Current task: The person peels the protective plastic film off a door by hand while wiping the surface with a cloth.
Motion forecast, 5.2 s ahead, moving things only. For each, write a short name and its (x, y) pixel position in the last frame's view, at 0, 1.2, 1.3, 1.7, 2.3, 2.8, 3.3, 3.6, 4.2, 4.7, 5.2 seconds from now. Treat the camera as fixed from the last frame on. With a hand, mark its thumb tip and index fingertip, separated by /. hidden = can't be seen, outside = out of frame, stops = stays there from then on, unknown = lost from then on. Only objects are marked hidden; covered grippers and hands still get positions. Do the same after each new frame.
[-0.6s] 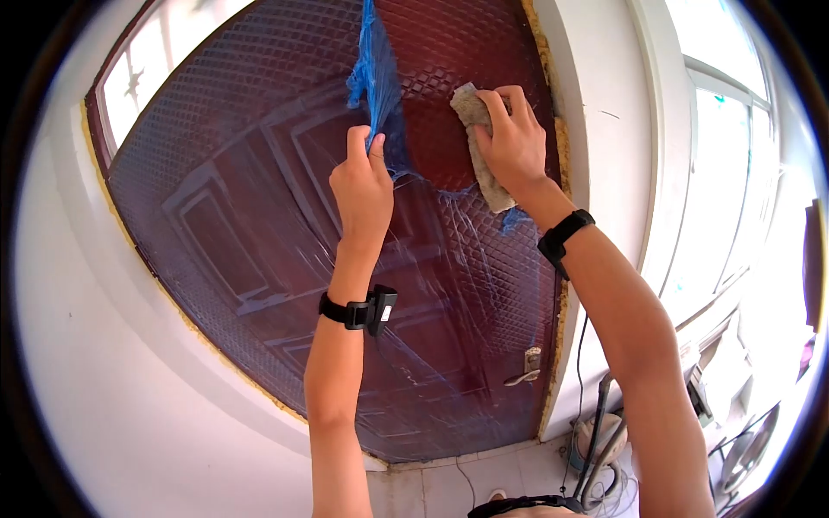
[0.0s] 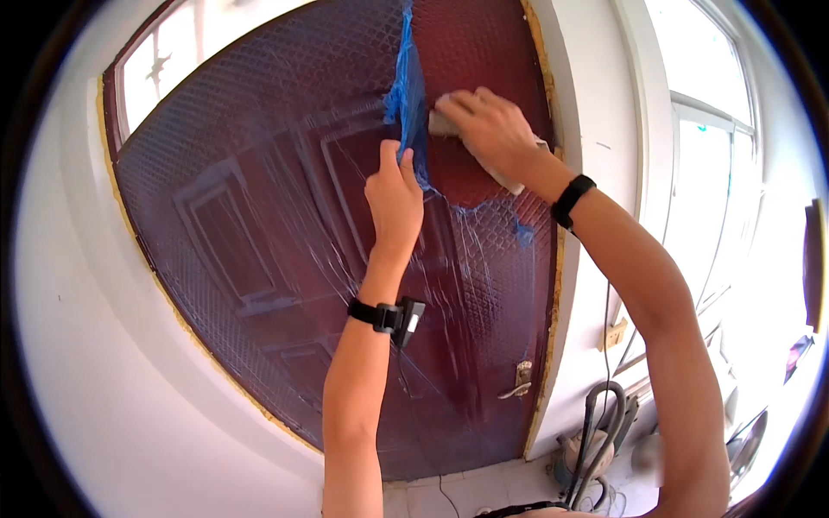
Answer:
blue plastic film: (409, 104) (426, 88) (414, 96) (409, 101) (397, 109) (394, 109) (414, 124) (416, 110) (408, 118) (404, 112) (400, 116)
gray-beige cloth: (471, 146) (470, 140) (472, 139) (475, 169) (454, 162) (449, 156) (450, 92) (453, 90) (449, 83) (431, 51) (449, 143)
left hand: (408, 147)/(401, 145) (432, 110)/(416, 120) (415, 108)/(405, 118) (399, 111)/(399, 134) (387, 117)/(392, 139) (384, 119)/(391, 139) (373, 58)/(357, 58) (423, 1)/(378, 5) (394, 0)/(383, 19) outside/(366, 23) outside/(366, 26)
right hand: (460, 134)/(437, 115) (463, 119)/(450, 96) (463, 119)/(451, 97) (462, 163)/(448, 150) (448, 152)/(433, 139) (445, 145)/(432, 125) (433, 58)/(432, 38) (435, 48)/(441, 27) (437, 47)/(443, 30) (407, 16)/outside (439, 124)/(432, 108)

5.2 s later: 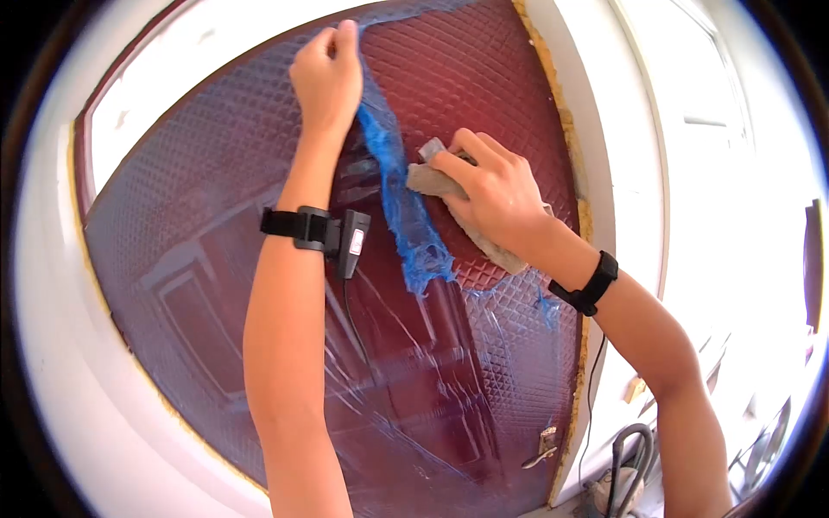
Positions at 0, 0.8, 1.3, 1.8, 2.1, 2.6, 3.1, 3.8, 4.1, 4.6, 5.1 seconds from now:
blue plastic film: (395, 181) (392, 202) (390, 207) (396, 204) (380, 205) (367, 210) (363, 181) (364, 190) (348, 180) (368, 194) (422, 236)
gray-beige cloth: (461, 214) (465, 215) (431, 162) (399, 130) (405, 177) (436, 224) (475, 255) stops
left hand: (352, 21)/(343, 60) (382, 113)/(353, 114) (369, 120)/(348, 125) (350, 137)/(319, 147) (336, 158)/(319, 169) (338, 186)/(326, 211) (301, 129)/(280, 155) (315, 55)/(302, 81) (235, 106)/(232, 128) (334, 69)/(291, 83) (378, 168)/(373, 170)
right hand: (446, 188)/(437, 168) (447, 183)/(440, 161) (408, 119)/(399, 100) (363, 83)/(352, 65) (385, 143)/(366, 119) (418, 195)/(402, 173) (467, 237)/(450, 208) (463, 229)/(452, 209) (464, 230)/(451, 209) (464, 230)/(451, 210) (467, 231)/(457, 207)

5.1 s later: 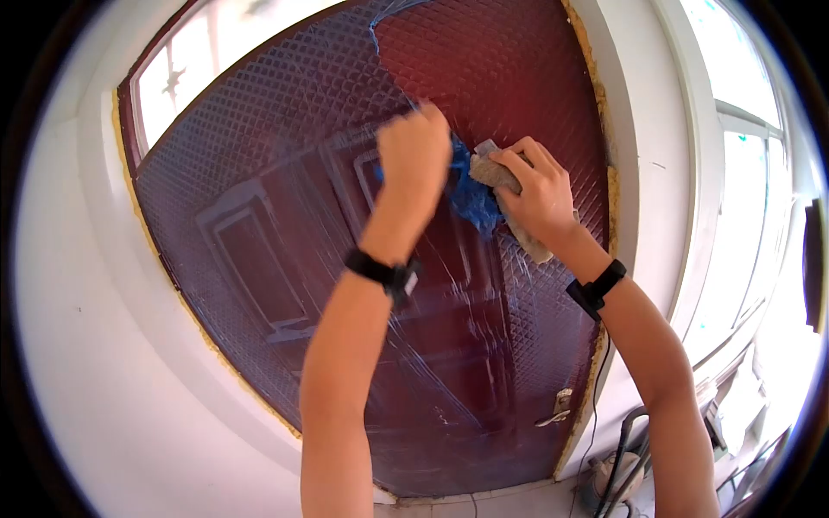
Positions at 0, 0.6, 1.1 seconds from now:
blue plastic film: (464, 181) (483, 201) (525, 363)
gray-beige cloth: (506, 203) (528, 210) (529, 209)
left hand: (428, 122)/(424, 124) (467, 146)/(445, 132) (511, 373)/(509, 376)
right hand: (503, 181)/(495, 158) (528, 182)/(526, 155) (526, 182)/(525, 153)

